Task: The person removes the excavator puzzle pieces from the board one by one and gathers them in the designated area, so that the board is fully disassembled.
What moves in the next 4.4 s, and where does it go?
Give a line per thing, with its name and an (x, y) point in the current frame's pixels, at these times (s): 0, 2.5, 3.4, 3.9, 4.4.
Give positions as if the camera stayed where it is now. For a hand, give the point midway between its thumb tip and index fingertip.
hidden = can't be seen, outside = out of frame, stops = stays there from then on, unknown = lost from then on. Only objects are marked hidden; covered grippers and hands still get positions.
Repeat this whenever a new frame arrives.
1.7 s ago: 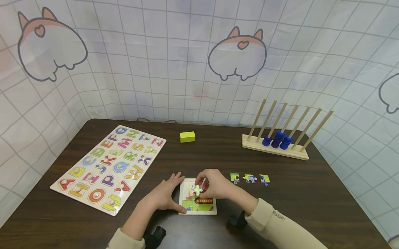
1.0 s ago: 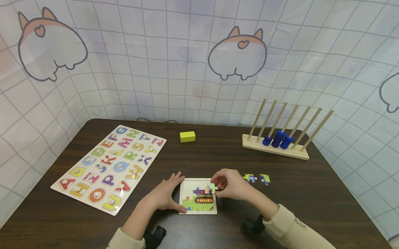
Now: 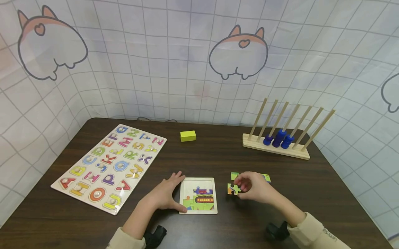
right hand: (234, 188) (231, 186) (211, 188) (202, 190) (199, 191)

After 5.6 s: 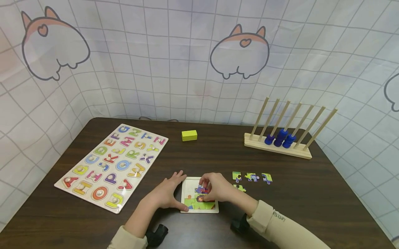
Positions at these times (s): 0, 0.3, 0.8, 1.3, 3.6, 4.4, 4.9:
purple, green and orange center jigsaw piece: (201, 193) (201, 192) (210, 190) (226, 188) (255, 191) stops
right hand: (200, 191) (201, 190) (211, 188) (226, 186) (253, 188) stops

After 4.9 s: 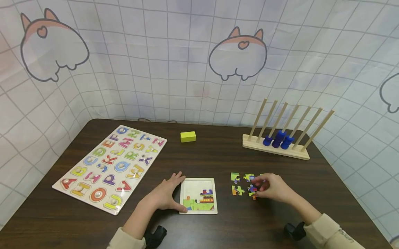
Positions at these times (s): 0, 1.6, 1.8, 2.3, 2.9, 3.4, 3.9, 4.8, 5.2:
purple jigsaw piece with striped track: (208, 194) (208, 194) (208, 194) (208, 194) (208, 194) (208, 194) (208, 194) (209, 193) (216, 192)
right hand: (250, 186) (213, 190) (210, 190) (207, 191) (206, 193) (206, 193) (206, 193) (209, 191) (215, 190)

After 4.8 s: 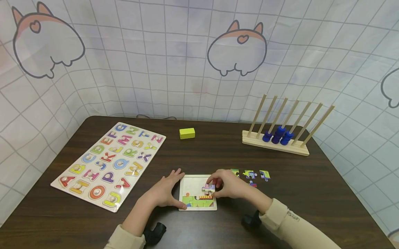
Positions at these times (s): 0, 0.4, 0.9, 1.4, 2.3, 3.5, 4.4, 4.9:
purple jigsaw piece with striped track: (209, 190) (215, 188) (226, 188) (240, 188) (261, 188) (268, 189) stops
right hand: (209, 188) (214, 187) (226, 187) (238, 187) (260, 187) (267, 186) (251, 184) (235, 186)

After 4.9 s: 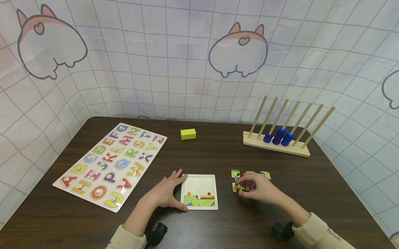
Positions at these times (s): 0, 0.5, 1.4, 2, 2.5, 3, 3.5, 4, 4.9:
green and blue corner jigsaw piece: (189, 201) (189, 201) (189, 201) (189, 201) (189, 201) (190, 199) (190, 199) (191, 199) (203, 200)
right hand: (235, 187) (224, 190) (206, 192) (195, 196) (192, 196) (192, 196) (192, 196) (192, 196) (204, 197)

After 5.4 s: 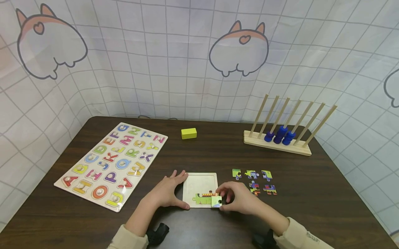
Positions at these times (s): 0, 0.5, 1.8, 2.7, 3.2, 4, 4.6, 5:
green and blue corner jigsaw piece: (216, 201) (231, 205) (239, 204) (238, 202) hidden hidden hidden hidden
right hand: (217, 198) (231, 202) (238, 200) (231, 197) (220, 197) (201, 195) (200, 198) (200, 199)

